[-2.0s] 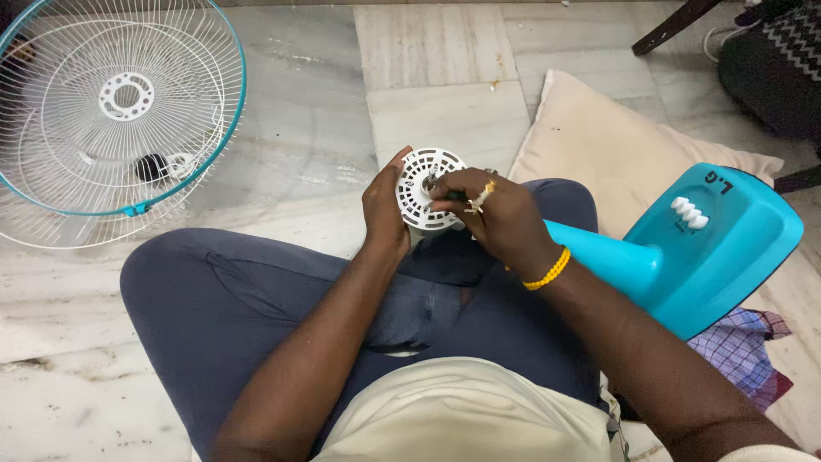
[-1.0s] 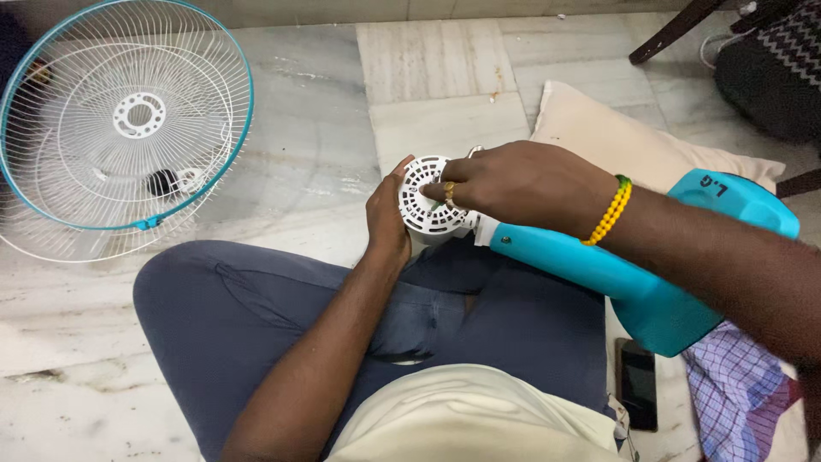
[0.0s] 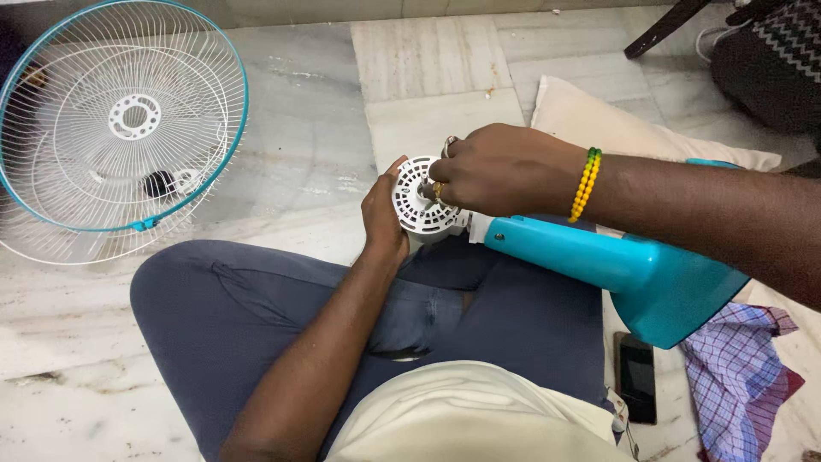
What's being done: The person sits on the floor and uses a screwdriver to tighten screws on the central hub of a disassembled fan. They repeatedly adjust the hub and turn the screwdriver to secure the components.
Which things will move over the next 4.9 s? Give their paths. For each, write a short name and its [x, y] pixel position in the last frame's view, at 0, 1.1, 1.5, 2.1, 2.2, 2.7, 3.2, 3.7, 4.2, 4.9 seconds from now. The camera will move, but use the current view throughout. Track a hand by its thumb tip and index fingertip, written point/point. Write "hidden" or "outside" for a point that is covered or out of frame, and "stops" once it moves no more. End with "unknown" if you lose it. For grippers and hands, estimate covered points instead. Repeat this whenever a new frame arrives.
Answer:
teal fan body with white motor hub: [421, 199] [427, 195] [417, 199] [411, 201] [410, 201] [418, 202] [425, 203] [440, 192] [447, 188] [427, 208]
green screwdriver: hidden [442, 204] hidden hidden hidden hidden [447, 215] [481, 113] [466, 91] [438, 137]
left hand: [390, 174]/[408, 157] [390, 173]/[409, 155] [394, 173]/[411, 155] [389, 173]/[409, 153] [385, 171]/[406, 152] [374, 171]/[402, 158] [373, 176]/[402, 158] [398, 174]/[403, 155] [418, 169]/[417, 156] [392, 165]/[422, 169]
right hand: [461, 189]/[457, 186] [467, 204]/[482, 195] [453, 191]/[466, 182] [445, 189]/[464, 184] [449, 194]/[467, 191] [455, 220]/[465, 217] [457, 226]/[482, 217] [478, 121]/[474, 107] [462, 96]/[468, 83] [443, 129]/[436, 126]

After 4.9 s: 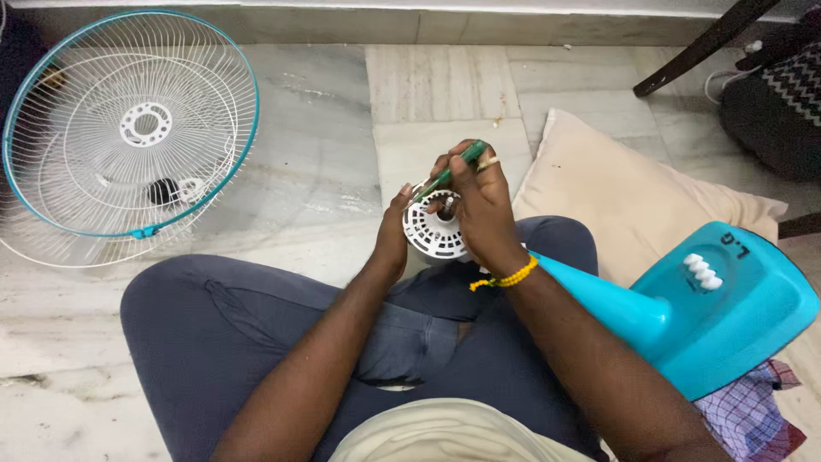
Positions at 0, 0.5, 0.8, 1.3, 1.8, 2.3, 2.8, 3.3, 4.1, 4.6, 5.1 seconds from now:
teal fan body with white motor hub: [436, 231] [450, 224] [446, 227] [446, 231] [443, 230] [440, 235] [442, 234] [443, 237] [454, 238] [451, 238] [444, 239]
green screwdriver: [454, 167] [457, 163] [456, 182] [459, 189] [455, 194] [443, 192] [449, 186] [450, 187] [463, 187] [453, 193] [450, 192]
left hand: [404, 187]/[433, 192] [419, 198]/[429, 181] [420, 198]/[425, 180] [425, 200]/[423, 175] [425, 200]/[423, 176] [426, 200]/[425, 177] [424, 200]/[425, 180] [427, 203]/[429, 185] stops
right hand: [459, 160]/[453, 156] [454, 173]/[451, 152] [450, 186]/[449, 165] [453, 198]/[452, 178] [447, 207]/[447, 185] [430, 205]/[432, 176] [433, 192]/[439, 171] [436, 195]/[434, 173] [457, 191]/[442, 171] [452, 202]/[431, 186] [437, 205]/[441, 182]

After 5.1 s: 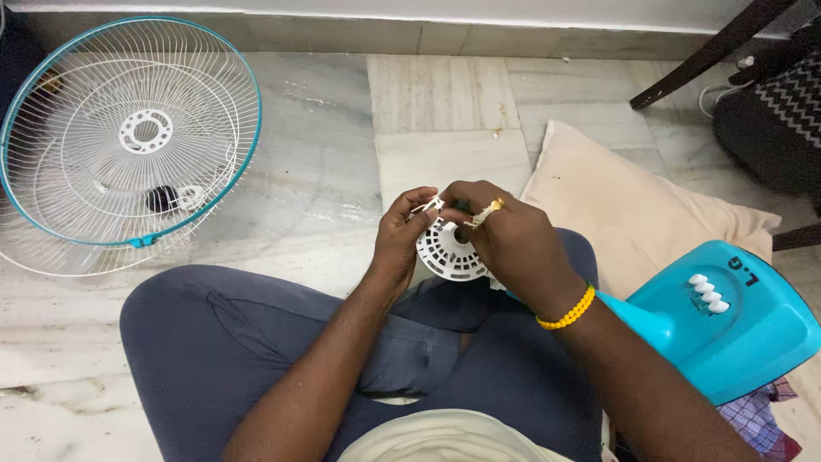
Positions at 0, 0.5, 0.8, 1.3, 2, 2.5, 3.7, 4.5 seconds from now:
green screwdriver: [459, 205] [459, 206] [457, 212] [461, 215] [470, 218] [471, 226] stops
right hand: [445, 218]/[450, 195] [442, 214]/[453, 193] [438, 221]/[455, 200] [453, 224]/[454, 206] [460, 223]/[465, 207] [463, 228]/[466, 215] [449, 228]/[464, 208] [453, 231]/[466, 213]

